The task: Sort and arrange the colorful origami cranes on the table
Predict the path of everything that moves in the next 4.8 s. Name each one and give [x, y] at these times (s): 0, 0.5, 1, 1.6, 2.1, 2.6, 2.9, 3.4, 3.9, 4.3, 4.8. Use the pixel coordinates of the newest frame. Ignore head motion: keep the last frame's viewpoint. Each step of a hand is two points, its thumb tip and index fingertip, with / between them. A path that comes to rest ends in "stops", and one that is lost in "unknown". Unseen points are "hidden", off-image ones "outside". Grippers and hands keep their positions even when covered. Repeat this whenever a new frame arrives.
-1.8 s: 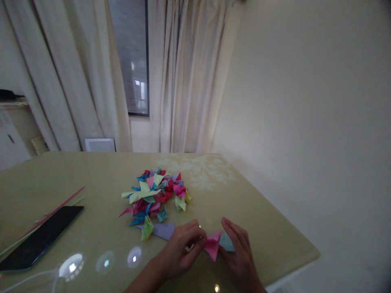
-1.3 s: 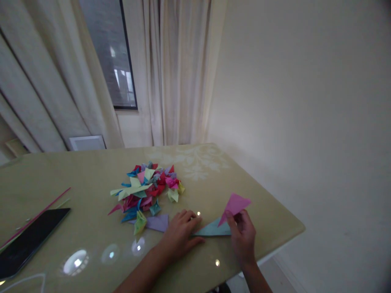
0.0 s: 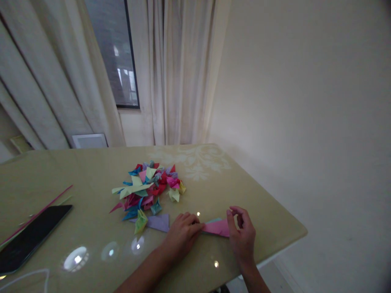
small pale green origami: [174, 195] [171, 201] [208, 176] [208, 173] [209, 174] [209, 174] [209, 174] [211, 177] [209, 180] stops
teal origami boat: [156, 208] [156, 208] hidden hidden [178, 206] [190, 209] [201, 215] stops
yellow origami boat: [182, 187] [182, 187] [182, 187] [182, 187] [181, 186] [202, 186] [206, 194] [210, 200] stops
magenta origami: [172, 181] [172, 181] [172, 181] [172, 181] [172, 181] [172, 181] [172, 181] [178, 185] [198, 181] [203, 184] [203, 185]
left hand: [200, 230]/[206, 229] [186, 215]/[190, 214] [159, 205]/[159, 204] [165, 202]/[167, 197] [174, 208]/[177, 204] [180, 216]/[191, 212] [186, 210]/[196, 206] [174, 183]/[175, 185] [195, 179]/[196, 182] [200, 182]/[202, 183] [175, 184]/[178, 185]
right hand: [229, 211]/[230, 210] [175, 200]/[174, 201] [212, 177]/[212, 177] [208, 178]/[210, 180] [182, 204]/[177, 191] [201, 187]/[201, 190] [207, 194]/[207, 194] [210, 175]/[210, 174] [210, 180]/[209, 181] [212, 181]/[210, 182] [214, 179]/[212, 179]

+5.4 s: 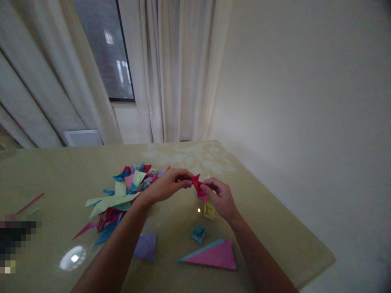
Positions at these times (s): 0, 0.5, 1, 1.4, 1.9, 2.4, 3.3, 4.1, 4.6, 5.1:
teal origami boat: [198, 234] [198, 234] [198, 234] [198, 234] [198, 234] [198, 234] [198, 234] [197, 232] [196, 230] [195, 220]
red origami boat: [197, 182] [217, 178] [227, 193] [225, 203] [224, 211] stops
small lavender origami: hidden [172, 184] [186, 179] [178, 195] [183, 192] stops
red paper airplane: [167, 172] [167, 172] [167, 172] [167, 172] [165, 180] [166, 181] [190, 167] [206, 262] [223, 249] [217, 252]
left hand: [192, 183]/[195, 183] [167, 185]/[169, 186] [181, 180]/[182, 183] [174, 188]/[181, 186] [161, 180]/[166, 177] [170, 189]/[166, 187] [186, 167]/[186, 168] [194, 222]/[203, 215] [194, 248]/[203, 247] [199, 249]/[202, 249]
right hand: [200, 185]/[198, 188] [220, 177]/[221, 181] [229, 192]/[232, 195] [228, 205]/[228, 204] [223, 198]/[228, 202] [221, 203]/[223, 204] [215, 179]/[211, 177] [192, 226]/[188, 222] [198, 236]/[197, 229] [194, 212]/[195, 213]

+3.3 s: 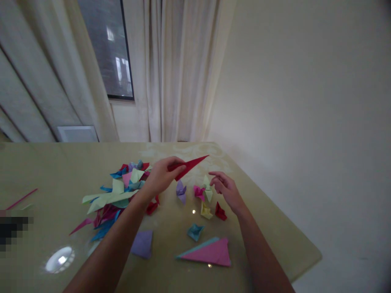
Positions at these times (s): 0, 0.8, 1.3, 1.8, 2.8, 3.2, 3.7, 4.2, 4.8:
teal origami boat: [195, 233] [193, 230] [193, 228] [192, 218] [196, 219] stops
red paper airplane: [189, 166] [204, 256] [220, 245] [214, 249] [212, 254] stops
dark red origami boat: [152, 207] [152, 207] [152, 207] [152, 207] [154, 208] [183, 223] stops
red origami butterfly: hidden hidden [155, 188] [155, 188] [155, 188] [155, 188] [160, 187] [202, 219] [229, 176]
left hand: [186, 166]/[186, 167] [193, 219]/[202, 213] [193, 244]/[201, 243] [196, 246]/[199, 247] [149, 209]/[151, 209] [171, 216]/[180, 213] [160, 203]/[164, 196] [185, 228]/[193, 225] [110, 206]/[116, 201]
right hand: [214, 178]/[210, 176] [191, 223]/[187, 219] [196, 234]/[194, 228] [192, 211]/[193, 211] [212, 186]/[217, 192] [207, 187]/[212, 194] [203, 186]/[209, 196] [193, 212]/[189, 210] [233, 172]/[232, 173]

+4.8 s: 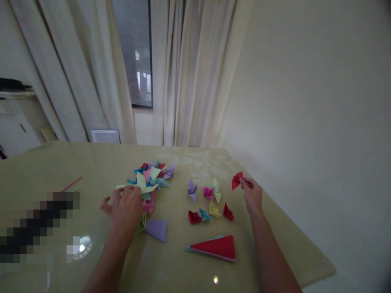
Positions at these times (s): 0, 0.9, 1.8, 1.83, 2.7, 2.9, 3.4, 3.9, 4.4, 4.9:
red origami butterfly: [237, 180] [231, 189] stops
large pale green origami crane: [141, 186] [185, 194] [200, 166] stops
small light blue origami: [161, 183] [161, 183] [161, 183] [161, 183] [165, 175] [172, 173] [197, 168] [201, 185] [199, 185] [198, 184]
left hand: [136, 194]/[139, 192] [179, 194]/[182, 192] [158, 185]/[163, 179] [158, 184]/[163, 179] [162, 174]/[163, 175] [169, 174]/[169, 175] [165, 179]/[167, 173] [158, 180]/[154, 184] [156, 180]/[151, 183] [152, 182]/[150, 185]
right hand: [241, 176]/[240, 178] [186, 194]/[185, 182] [213, 159]/[220, 152] [213, 158]/[219, 151] [209, 166]/[209, 171] [199, 162]/[198, 167] [200, 170]/[198, 171] [208, 184]/[203, 185] [204, 180]/[202, 182] [201, 176]/[200, 178]

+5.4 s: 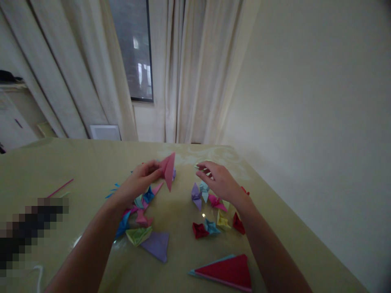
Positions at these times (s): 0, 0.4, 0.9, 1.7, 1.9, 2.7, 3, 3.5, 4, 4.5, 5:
pink paper airplane: [168, 169] [203, 176] [232, 262] outside outside outside outside hidden hidden hidden hidden
pink paper airplane: hidden hidden hidden [159, 210] [199, 258] [222, 273] [219, 269] outside stops
lavender paper airplane: [158, 245] [158, 245] [158, 245] [158, 245] [158, 245] [160, 242] [160, 238] [211, 264] [233, 267] [227, 273] [226, 283]
lime green origami boat: [139, 235] [139, 235] [139, 235] [139, 235] [139, 235] [139, 235] [139, 235] [139, 235] [139, 235] [162, 255] [248, 266]
left hand: [168, 169]/[167, 172] [179, 178]/[181, 182] [158, 186]/[156, 188] [179, 187]/[165, 184] [210, 241]/[195, 221] [163, 254]/[168, 229] [164, 244]/[166, 231] [212, 268]/[212, 262] [156, 234]/[163, 219] [167, 258]/[168, 268] [227, 270]/[240, 261]
right hand: [197, 173]/[195, 168] [203, 175]/[205, 177] [244, 258]/[247, 240] [232, 277]/[237, 254] outside/[230, 256] [228, 262]/[222, 262] [228, 260]/[222, 252] [223, 285]/[229, 251] [248, 270]/[253, 256] [243, 276]/[244, 263] [249, 271]/[248, 261]

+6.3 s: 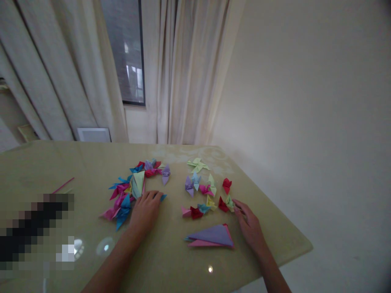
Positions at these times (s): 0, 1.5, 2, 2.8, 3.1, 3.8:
dark blue origami boat: [162, 198] [183, 207] stops
light blue paper airplane: hidden [151, 187] [206, 223] [214, 236] stops
left hand: [155, 201]/[163, 195] [149, 188]/[149, 184] [197, 228]/[195, 216] [198, 236]/[208, 232] [152, 197]/[153, 189] [140, 200]/[146, 190]
right hand: [235, 207]/[231, 200] [223, 220]/[223, 207] [212, 227]/[206, 218] [213, 233]/[213, 224] [216, 230]/[217, 220] [216, 230]/[217, 220]

